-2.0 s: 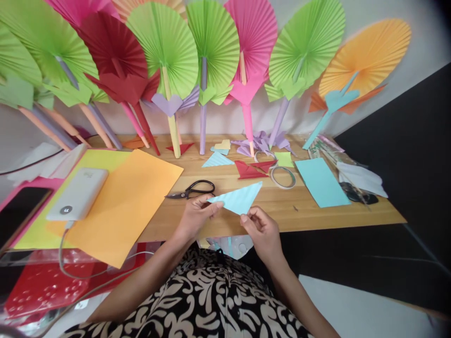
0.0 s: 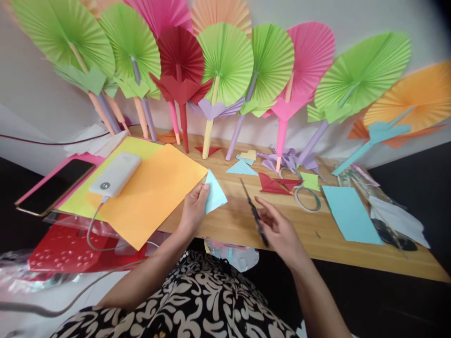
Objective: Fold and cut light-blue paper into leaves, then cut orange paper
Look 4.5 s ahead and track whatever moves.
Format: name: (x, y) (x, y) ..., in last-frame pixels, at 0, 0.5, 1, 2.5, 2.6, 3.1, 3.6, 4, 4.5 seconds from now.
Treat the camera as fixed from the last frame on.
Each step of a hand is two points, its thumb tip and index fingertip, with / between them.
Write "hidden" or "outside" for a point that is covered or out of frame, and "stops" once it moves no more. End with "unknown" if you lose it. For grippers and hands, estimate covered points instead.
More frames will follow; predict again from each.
pleated light-blue paper triangle: (214, 193) (233, 199) (233, 198) (233, 201) stops
black-handled scissors: (255, 214) (267, 251) (261, 245) (261, 239) (261, 240) (262, 234) stops
left hand: (211, 184)/(206, 199) (229, 191)/(224, 204) stops
right hand: (250, 219)/(249, 202) (278, 258)/(246, 241) (265, 251)/(238, 240) (259, 236)/(236, 238) (258, 236)/(236, 239) (262, 232)/(240, 223) (260, 227)/(241, 217) (257, 226)/(240, 218) (263, 228)/(241, 214)

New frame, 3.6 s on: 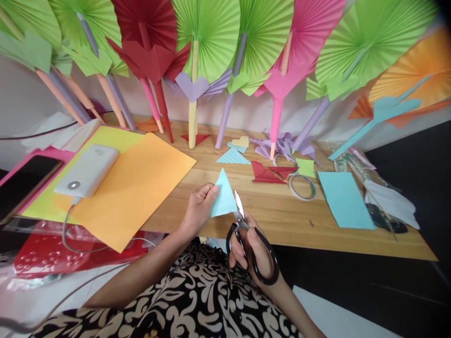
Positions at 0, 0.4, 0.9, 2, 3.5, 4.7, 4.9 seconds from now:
pleated light-blue paper triangle: (224, 197) (224, 196) (223, 196) (230, 204) (233, 210) (234, 212) (235, 214)
black-handled scissors: (247, 238) (246, 237) (246, 237) (251, 238) (254, 234) stops
left hand: (220, 186)/(213, 201) (220, 185)/(213, 201) (218, 185)/(212, 201) (228, 192)/(215, 207) (233, 198)/(220, 211) (235, 201)/(220, 213) (237, 202)/(221, 214)
right hand: (249, 225)/(230, 213) (246, 224)/(230, 214) (253, 225)/(231, 209) (255, 222)/(235, 204) (257, 216)/(235, 202) stops

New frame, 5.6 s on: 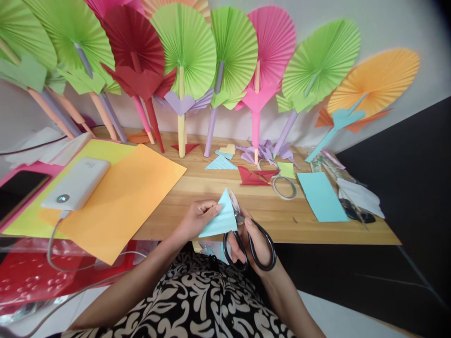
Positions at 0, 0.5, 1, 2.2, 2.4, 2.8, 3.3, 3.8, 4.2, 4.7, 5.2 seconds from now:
pleated light-blue paper triangle: (222, 218) (223, 219) (222, 219) (225, 227) (225, 228) (225, 226) (225, 227) (225, 221) (223, 218) (228, 217) (226, 214)
black-handled scissors: (245, 234) (245, 236) (244, 236) (247, 237) (247, 237) (246, 236) (246, 238) (253, 239) (292, 218) (294, 215) (294, 215)
left hand: (225, 206)/(211, 218) (224, 207)/(212, 219) (224, 206)/(212, 218) (228, 213)/(211, 226) (228, 214)/(210, 227) (228, 216)/(210, 227) (229, 217)/(209, 227) (226, 210)/(209, 222) (222, 206)/(208, 218) (229, 206)/(213, 218) (227, 205)/(216, 215)
right hand: (245, 213)/(225, 203) (244, 216)/(225, 204) (243, 216)/(226, 203) (245, 216)/(224, 205) (245, 216)/(224, 204) (246, 214)/(223, 209) (246, 216)/(230, 236) (246, 229)/(239, 210) (294, 225)/(281, 210) (260, 214)/(253, 196) (236, 216)/(230, 207)

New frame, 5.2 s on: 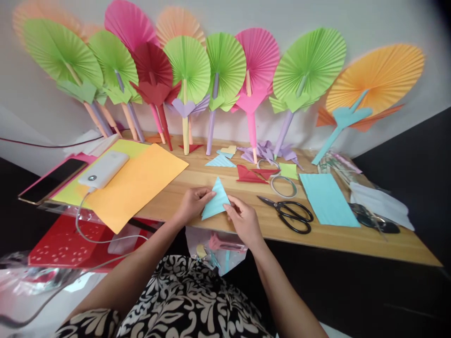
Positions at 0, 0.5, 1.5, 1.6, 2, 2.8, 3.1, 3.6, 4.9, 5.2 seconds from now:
pleated light-blue paper triangle: (216, 201) (231, 193) (223, 169) (223, 163) stops
flat light-blue paper triangle: hidden hidden hidden hidden hidden hidden hidden hidden (215, 193) (205, 201)
left hand: (217, 192)/(208, 203) (219, 202)/(215, 206) (214, 200)/(206, 210) (214, 200)/(206, 211) (215, 201)/(207, 213) (215, 202)/(207, 214) (215, 202)/(208, 213) (215, 202)/(209, 213) (203, 208)/(208, 200) (188, 217)/(198, 202)
right hand: (225, 204)/(222, 198) (239, 198)/(237, 197) (233, 168)/(230, 159) (237, 156)/(234, 148) (232, 170)/(229, 167) (226, 176)/(227, 170) (228, 177)/(225, 168) (224, 175)/(226, 173) (219, 200)/(218, 201) (205, 218)/(207, 209)

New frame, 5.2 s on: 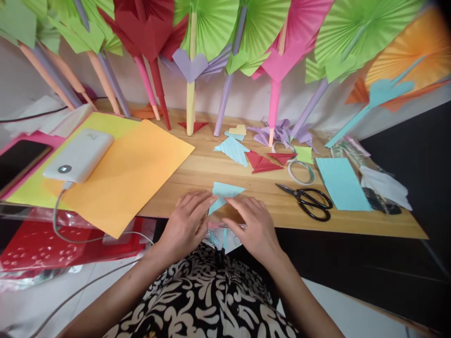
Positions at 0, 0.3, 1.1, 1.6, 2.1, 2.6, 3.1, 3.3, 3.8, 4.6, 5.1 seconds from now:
flat light-blue paper triangle: (224, 194) (222, 193) (224, 204) (223, 208) (224, 212) stops
pink paper fan with pink handle: (283, 54) (283, 54) (283, 54) (283, 54) (283, 54) (283, 54) (283, 54) (283, 54) (213, 103) (273, 70) (271, 58)
left hand: (205, 214)/(218, 198) (218, 220)/(225, 207) (207, 225)/(218, 219) (207, 223)/(217, 217) (209, 222)/(215, 220) (211, 220)/(215, 220) (212, 221)/(216, 220) (213, 220)/(217, 221) (213, 220)/(217, 221) (213, 220)/(217, 220) (235, 140)/(234, 125)
right hand: (225, 215)/(226, 203) (234, 216)/(232, 198) (231, 228)/(237, 199) (237, 225)/(228, 214) (239, 224)/(235, 221) (272, 195)/(266, 185) (263, 125)/(267, 112) (267, 124)/(262, 118) (246, 130)/(243, 131) (267, 111)/(266, 110) (260, 107)/(260, 105)

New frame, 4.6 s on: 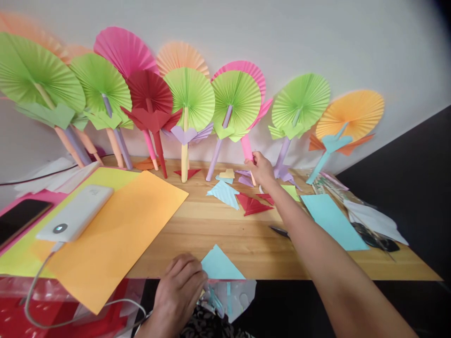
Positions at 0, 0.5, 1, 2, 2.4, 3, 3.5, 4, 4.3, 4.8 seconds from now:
pink paper fan with pink handle: (247, 131) (244, 125) (250, 113) (253, 114) (251, 118) stops
green paper fan with lilac handle: (228, 118) (228, 118) (223, 117) (220, 115) stops
left hand: (205, 277)/(210, 277) (222, 189)/(221, 176) (214, 164)/(214, 163) (214, 165)/(212, 159) (203, 160)/(207, 162) (236, 281)/(238, 282) (204, 280)/(208, 277) (205, 275)/(209, 278) (204, 275)/(208, 279) (203, 273)/(204, 275)
right hand: (247, 160)/(247, 158) (241, 158)/(241, 155) (239, 158)/(239, 157) (244, 162)/(244, 158) (267, 171)/(261, 167) (229, 290)/(226, 280) (230, 280)/(226, 280) (226, 279)/(220, 278) (222, 277)/(217, 278) (226, 275)/(225, 275)

